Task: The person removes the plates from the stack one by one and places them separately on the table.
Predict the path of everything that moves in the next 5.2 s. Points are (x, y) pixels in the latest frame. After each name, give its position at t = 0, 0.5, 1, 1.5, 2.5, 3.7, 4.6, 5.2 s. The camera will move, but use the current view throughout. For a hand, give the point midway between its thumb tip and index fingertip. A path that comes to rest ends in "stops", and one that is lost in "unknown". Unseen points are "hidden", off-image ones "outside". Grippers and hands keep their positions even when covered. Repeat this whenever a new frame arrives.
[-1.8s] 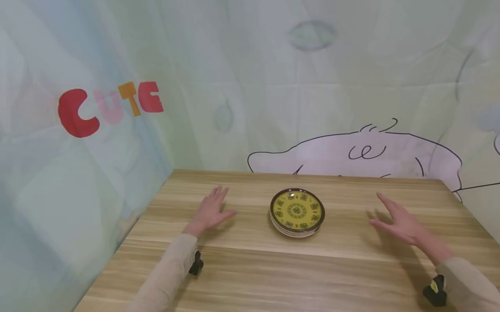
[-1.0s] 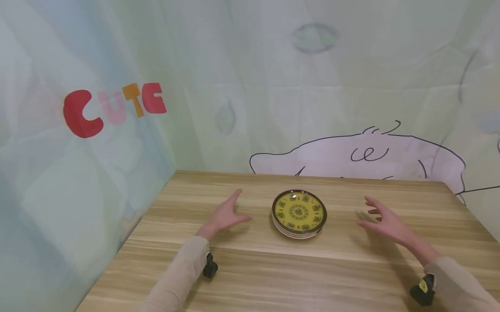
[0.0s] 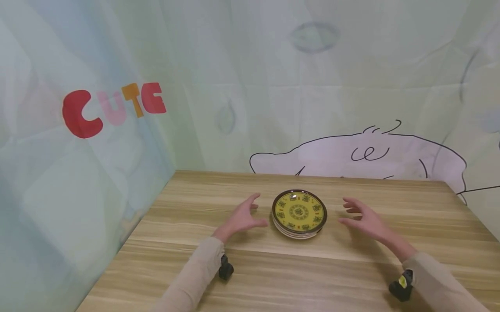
yellow patterned plate with dark rim: (299, 211) (299, 211) (299, 211) (299, 211) (299, 211) (306, 212) (309, 213) (313, 212)
left hand: (255, 207) (261, 207) (267, 209) (268, 210) stops
right hand: (331, 207) (320, 207) (312, 207) (309, 209) (310, 208) (316, 205) (320, 205) (324, 204)

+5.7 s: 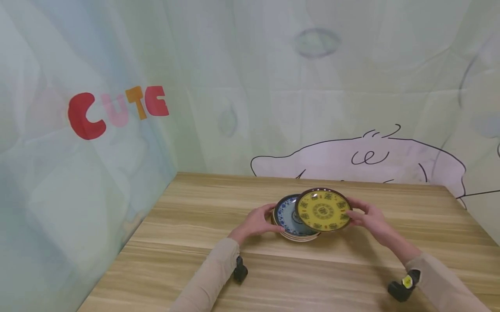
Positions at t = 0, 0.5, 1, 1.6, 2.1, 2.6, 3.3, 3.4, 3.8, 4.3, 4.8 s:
yellow patterned plate with dark rim: (323, 211) (338, 210) (349, 210) (357, 215) (358, 218) (356, 222) stops
right hand: (336, 204) (350, 204) (362, 206) (370, 212) (372, 217) (369, 221) (367, 224) (367, 225) (368, 226) (368, 226) (367, 218)

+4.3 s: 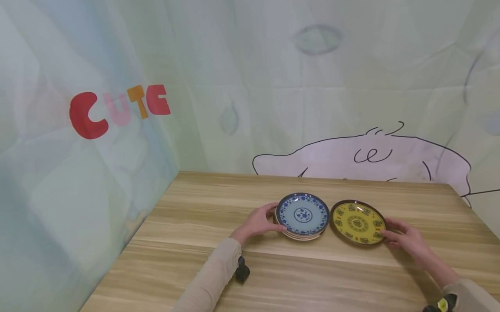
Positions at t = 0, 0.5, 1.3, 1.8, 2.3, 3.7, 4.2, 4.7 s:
right hand: (371, 225) (369, 217) (344, 207) (322, 207) (312, 209) (315, 209) (317, 210) (321, 209)

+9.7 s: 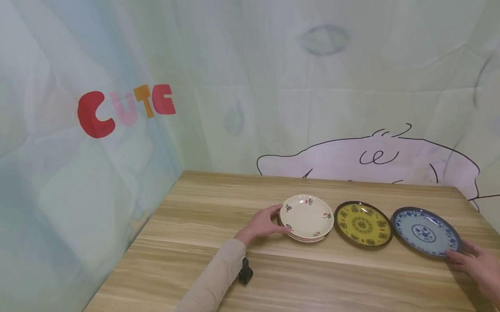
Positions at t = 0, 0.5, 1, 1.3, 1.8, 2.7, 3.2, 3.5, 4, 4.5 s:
right hand: (442, 245) (444, 245) (452, 236) (441, 223) (390, 205) (339, 205) (323, 209) (320, 211) stops

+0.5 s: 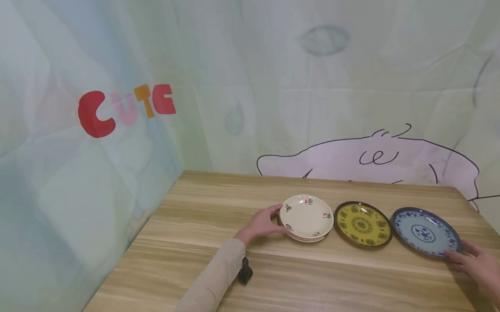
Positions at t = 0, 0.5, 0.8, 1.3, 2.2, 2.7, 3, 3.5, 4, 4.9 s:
right hand: (443, 245) (451, 236) (441, 223) (389, 205) (338, 205) (322, 209) (319, 211) (317, 213) (316, 213) (321, 212)

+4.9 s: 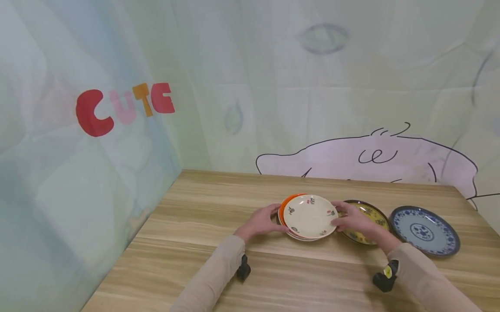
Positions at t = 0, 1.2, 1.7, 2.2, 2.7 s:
white plate with small flowers: (311, 216) (315, 217) (321, 218) (330, 221) (344, 228)
right hand: (320, 211) (325, 208) (331, 209) (340, 212) (355, 220)

